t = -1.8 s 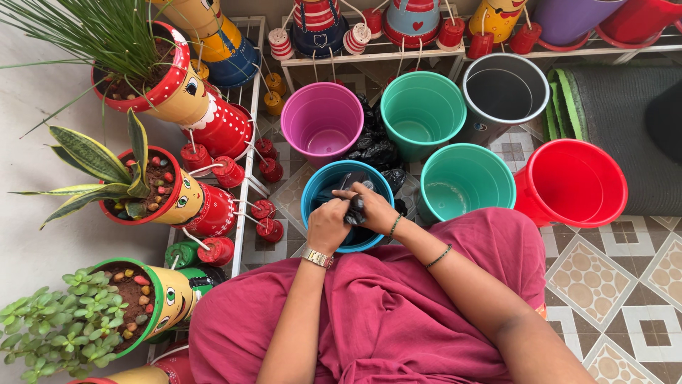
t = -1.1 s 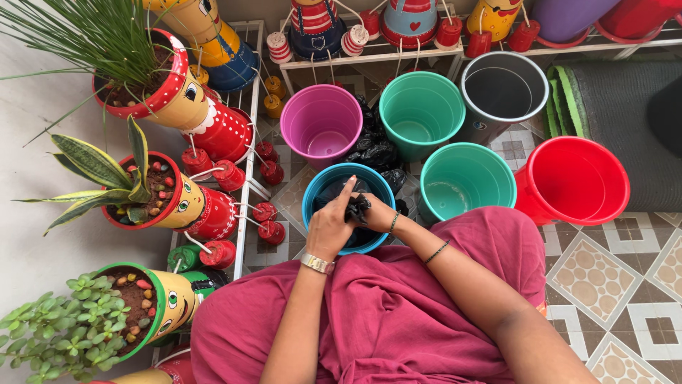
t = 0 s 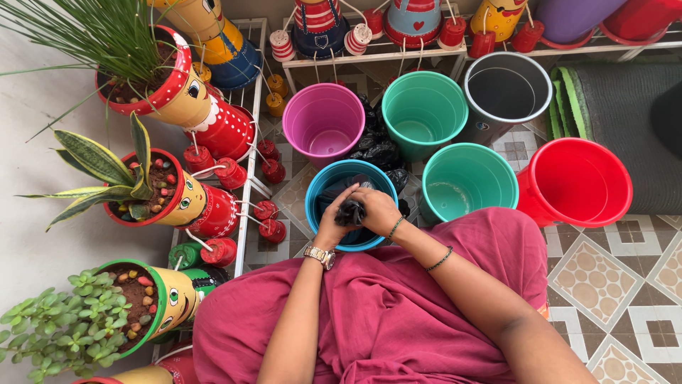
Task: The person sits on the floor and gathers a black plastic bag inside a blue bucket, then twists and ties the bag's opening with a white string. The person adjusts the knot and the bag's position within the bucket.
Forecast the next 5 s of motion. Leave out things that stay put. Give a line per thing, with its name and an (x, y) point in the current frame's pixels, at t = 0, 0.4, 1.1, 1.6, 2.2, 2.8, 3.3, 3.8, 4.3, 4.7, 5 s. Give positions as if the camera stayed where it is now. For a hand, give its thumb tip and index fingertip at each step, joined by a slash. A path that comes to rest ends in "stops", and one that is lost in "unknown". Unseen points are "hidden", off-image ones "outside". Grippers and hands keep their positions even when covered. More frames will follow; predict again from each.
left hand: (365, 225)/(358, 185) (355, 216)/(358, 202) (354, 207)/(360, 206) (337, 196)/(347, 202) (338, 205)/(341, 216) (360, 210)/(352, 197) (349, 202)/(355, 196) (351, 207)/(357, 213) (355, 200)/(356, 190) (358, 203)/(355, 191) (353, 196)/(358, 196)
right hand: (357, 213)/(351, 201) (350, 216)/(346, 205) (359, 194)/(363, 195) (352, 215)/(335, 211) (345, 206)/(338, 199) (354, 193)/(352, 179) (353, 192)/(348, 163) (363, 204)/(338, 193) (363, 199)/(367, 192) (359, 192)/(365, 201) (362, 187)/(358, 167)

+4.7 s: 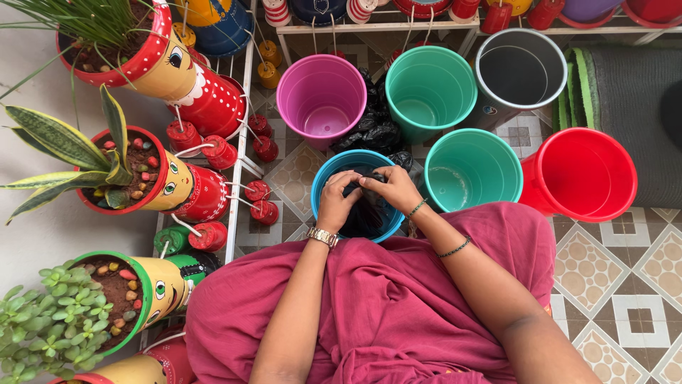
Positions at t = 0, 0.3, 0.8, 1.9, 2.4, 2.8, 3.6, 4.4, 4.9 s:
left hand: (362, 190)/(360, 178) (356, 182)/(361, 182) (361, 190)/(367, 191) (360, 186)/(362, 176) (365, 187)/(365, 176) (369, 188)/(359, 180) (366, 183)/(361, 172) (353, 182)/(353, 179) (352, 181)/(352, 178)
right hand: (364, 180)/(370, 188) (369, 175)/(365, 152) (361, 189)/(352, 178) (370, 181)/(359, 149) (365, 180)/(365, 170) (364, 178)/(365, 170) (361, 184)/(357, 176) (358, 185)/(352, 173) (357, 185)/(350, 174)

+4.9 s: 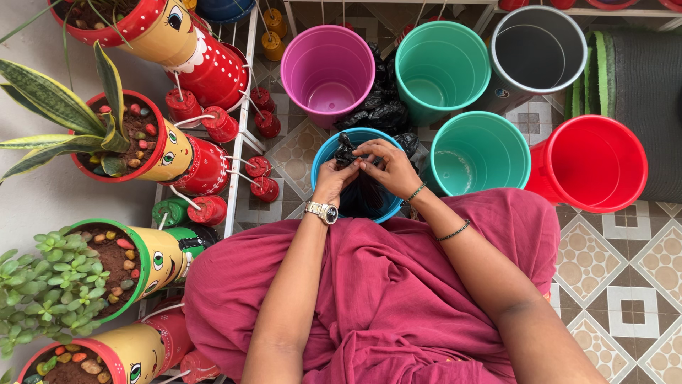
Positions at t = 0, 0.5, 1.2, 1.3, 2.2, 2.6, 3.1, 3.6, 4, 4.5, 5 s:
left hand: (357, 162)/(357, 158) (359, 164)/(358, 160) (362, 162)/(363, 163) (362, 163)/(366, 163) (367, 173)/(367, 159) (370, 173)/(366, 163) (364, 165)/(368, 161) (367, 166)/(370, 163) (373, 173)/(371, 160) (366, 167)/(368, 159) (367, 171)/(366, 167)
right hand: (362, 166)/(355, 153) (361, 164)/(355, 146) (362, 158)/(358, 136) (362, 158)/(360, 133) (368, 164)/(363, 153) (369, 162)/(362, 150) (360, 163)/(358, 148) (366, 168)/(367, 161) (367, 163)/(368, 155) stops

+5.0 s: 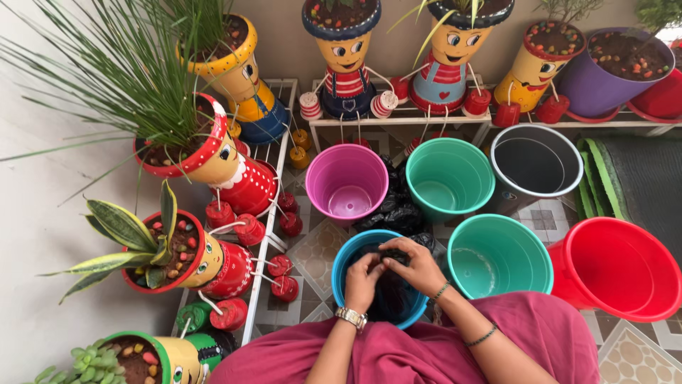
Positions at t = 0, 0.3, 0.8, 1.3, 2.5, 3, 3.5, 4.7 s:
left hand: (384, 264)/(383, 259) (385, 265)/(379, 259) (380, 261)/(375, 257) (373, 257)/(367, 255) (378, 249)/(375, 248) (383, 236)/(372, 237) (378, 236)/(368, 234) (383, 253)/(374, 245)
right hand: (388, 262)/(385, 249) (424, 253)/(424, 244) (416, 275)/(415, 255) (403, 279)/(405, 256) (389, 275)/(399, 241) (389, 274)/(397, 239) (388, 261)/(388, 235) (384, 262)/(385, 248)

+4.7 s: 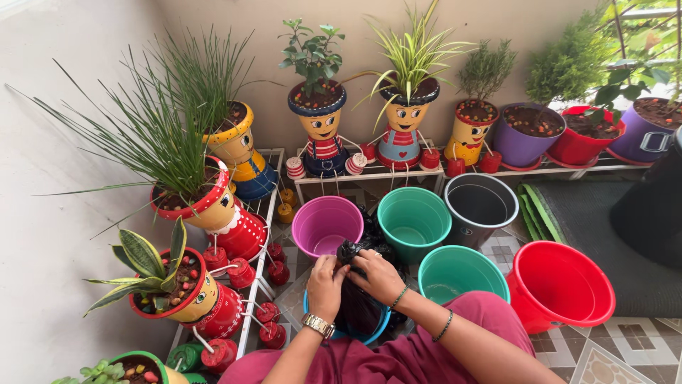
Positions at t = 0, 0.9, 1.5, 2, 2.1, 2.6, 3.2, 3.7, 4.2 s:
black plastic bag: (355, 295) (349, 292) (347, 289) (346, 284) (346, 283) (348, 281) (355, 295) (359, 317) (351, 300)
left hand: (347, 266)/(339, 261) (349, 273)/(342, 277) (351, 280)/(346, 284) (352, 302)/(353, 300) (352, 304)/(353, 296) (357, 292)/(357, 286) (359, 274)/(352, 270) (354, 287)/(349, 283) (352, 283)/(346, 279)
right hand: (349, 276)/(350, 265) (350, 286)/(356, 281) (355, 289)/(356, 281) (361, 299)/(359, 288) (359, 304)/(359, 289) (362, 292)/(361, 282) (358, 281)/(361, 277) (359, 292)/(356, 284) (356, 287)/(361, 286)

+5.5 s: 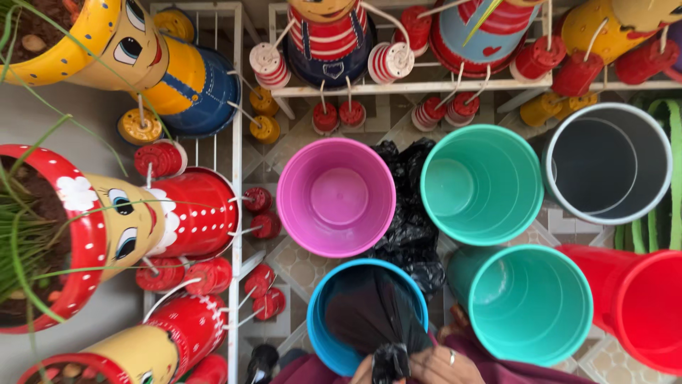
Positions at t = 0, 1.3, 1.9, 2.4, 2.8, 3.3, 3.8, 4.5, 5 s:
black plastic bag: (373, 318) (370, 298) (373, 303) (370, 305) (384, 314) (393, 320) (400, 331) (394, 326) (392, 326)
left hand: (390, 359)/(388, 340) (390, 373)/(385, 350) (383, 374)/(376, 348) (383, 377)/(378, 352) outside/(381, 371) outside outside outside outside/(385, 383)
right hand: (423, 372)/(413, 357) (400, 366)/(393, 346) (383, 365)/(389, 350) (383, 370)/(391, 353) (392, 382)/(397, 369) outside/(402, 381) outside outside outside/(403, 383)

